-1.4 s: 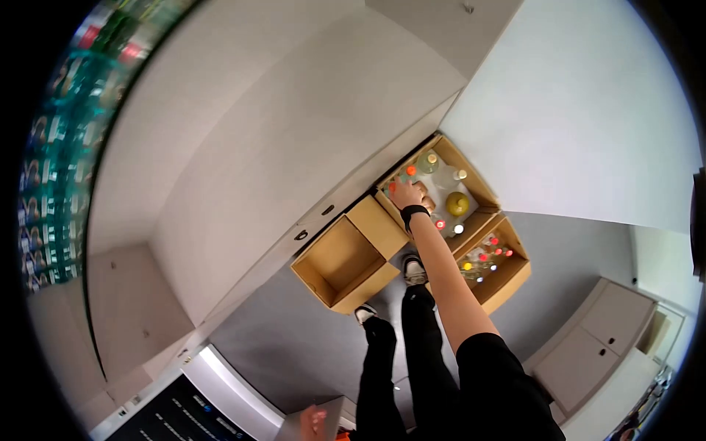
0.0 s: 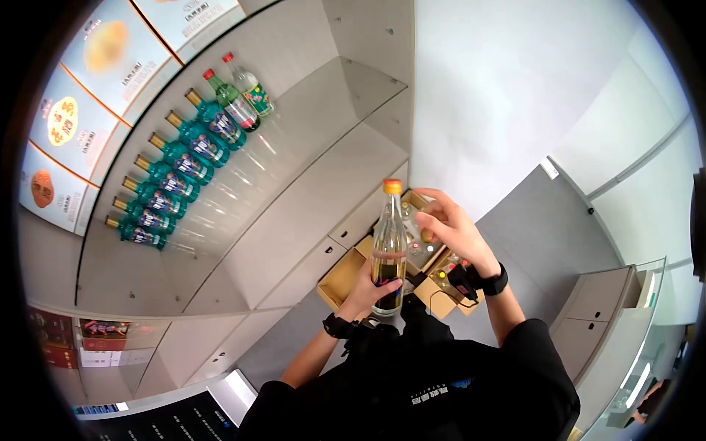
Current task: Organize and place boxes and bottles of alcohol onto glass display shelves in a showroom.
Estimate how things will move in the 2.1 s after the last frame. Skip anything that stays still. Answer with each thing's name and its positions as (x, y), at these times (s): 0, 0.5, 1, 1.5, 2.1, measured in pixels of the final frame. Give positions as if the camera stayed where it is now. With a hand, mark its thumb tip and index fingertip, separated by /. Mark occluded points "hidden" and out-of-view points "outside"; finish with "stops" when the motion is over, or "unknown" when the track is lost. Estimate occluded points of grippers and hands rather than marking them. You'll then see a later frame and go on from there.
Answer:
clear glass liquor bottle with orange cap: (388, 249) (378, 205) (350, 131) (303, 82) (302, 85)
left hand: (399, 278)/(392, 253) (369, 226)/(366, 210) (310, 247)/(290, 222) (276, 320)/(266, 313) (278, 325)/(266, 317)
right hand: (418, 216)/(415, 201) (376, 260)/(394, 218) (342, 171)/(350, 140) (305, 109)/(316, 85) (306, 110)/(314, 87)

